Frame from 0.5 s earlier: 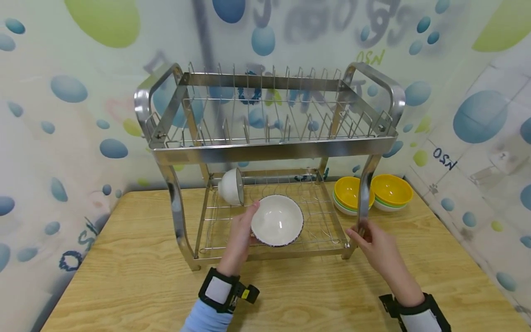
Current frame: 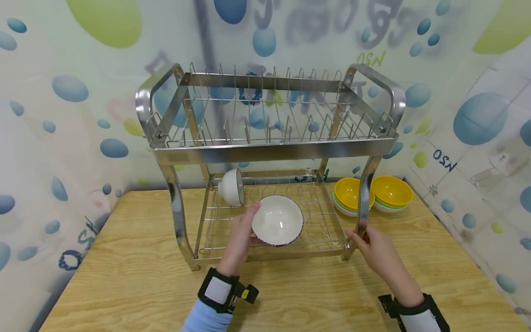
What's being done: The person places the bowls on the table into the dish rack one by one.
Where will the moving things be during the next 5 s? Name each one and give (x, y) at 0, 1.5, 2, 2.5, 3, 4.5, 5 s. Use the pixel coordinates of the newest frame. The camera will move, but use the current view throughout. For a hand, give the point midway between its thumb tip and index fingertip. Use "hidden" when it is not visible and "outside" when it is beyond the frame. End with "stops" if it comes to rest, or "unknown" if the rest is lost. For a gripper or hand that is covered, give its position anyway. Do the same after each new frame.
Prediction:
white patterned bowl: (277, 220) (264, 181) (261, 176) (261, 172) (263, 175) stops
left hand: (258, 207) (252, 172) (252, 167) (254, 167) (256, 169) (259, 183) (261, 185)

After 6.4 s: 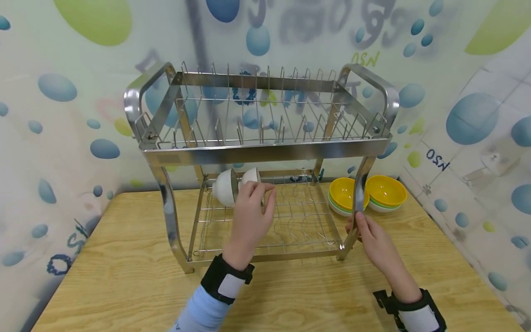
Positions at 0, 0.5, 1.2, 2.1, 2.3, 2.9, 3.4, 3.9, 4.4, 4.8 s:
left hand: (270, 190) (265, 205) (253, 215) (228, 215) (224, 216) (220, 219) (219, 220) (219, 216) (224, 209) (228, 208)
right hand: (349, 217) (373, 206) (394, 208) (406, 196) (405, 196) (399, 204) (398, 203) (400, 197) (401, 180) (400, 174)

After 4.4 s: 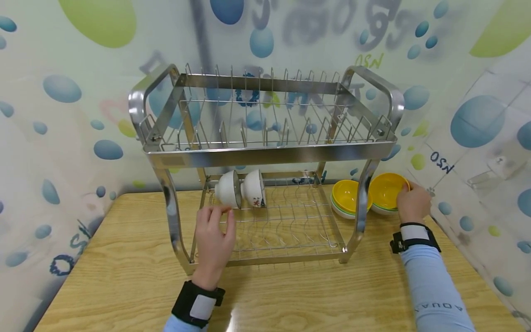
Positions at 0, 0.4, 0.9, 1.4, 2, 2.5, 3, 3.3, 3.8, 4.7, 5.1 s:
yellow plastic bowl: (388, 190) (388, 189) (392, 187) (394, 195) (398, 205) (398, 209) (388, 216) (370, 222) (344, 229) (305, 233) (296, 234)
left hand: (226, 211) (230, 210) (237, 207) (238, 206) (243, 205) (247, 208) (255, 211) (260, 214) (265, 216) (269, 216) (270, 216)
right hand: (404, 183) (404, 177) (409, 173) (412, 182) (416, 193) (416, 193) (403, 198) (382, 203) (355, 210) (315, 215) (305, 215)

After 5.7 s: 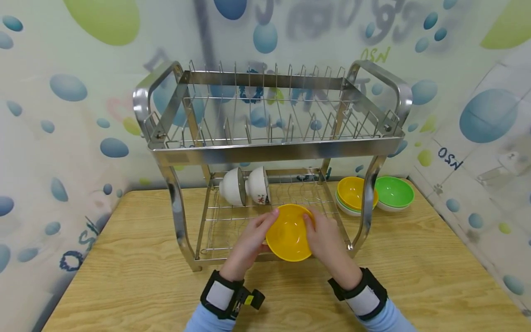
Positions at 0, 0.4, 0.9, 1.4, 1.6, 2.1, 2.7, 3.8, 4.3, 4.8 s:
yellow plastic bowl: (291, 232) (291, 232) (286, 229) (280, 226) (279, 225) (276, 223) (275, 222) (278, 190) (286, 176) (291, 166)
left hand: (276, 214) (276, 214) (268, 210) (262, 209) (260, 208) (258, 207) (256, 205) (265, 173) (285, 162) (296, 148)
right hand: (300, 214) (298, 213) (306, 220) (334, 230) (345, 234) (358, 236) (349, 237) stops

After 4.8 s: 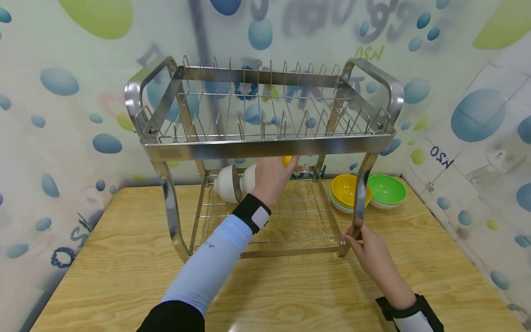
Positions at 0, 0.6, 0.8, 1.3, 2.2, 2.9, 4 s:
yellow plastic bowl: (285, 163) (289, 165) (289, 165) (289, 167) (286, 171) (283, 172) (286, 192)
left hand: (291, 146) (288, 163) (287, 164) (284, 162) (282, 170) (282, 178) (282, 167)

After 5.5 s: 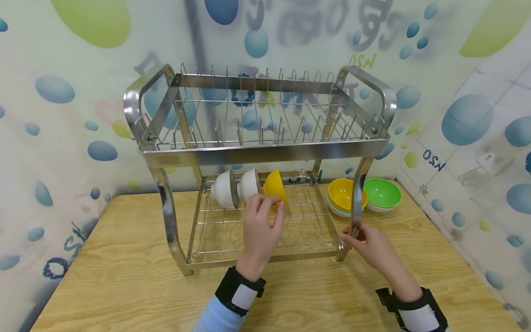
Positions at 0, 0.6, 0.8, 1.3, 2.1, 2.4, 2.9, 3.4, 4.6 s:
left hand: (278, 203) (272, 207) (265, 208) (245, 213) (221, 215) (215, 214) stops
right hand: (338, 234) (350, 215) (360, 211) (379, 206) (402, 202) (401, 201) (395, 205) (396, 204) (397, 188)

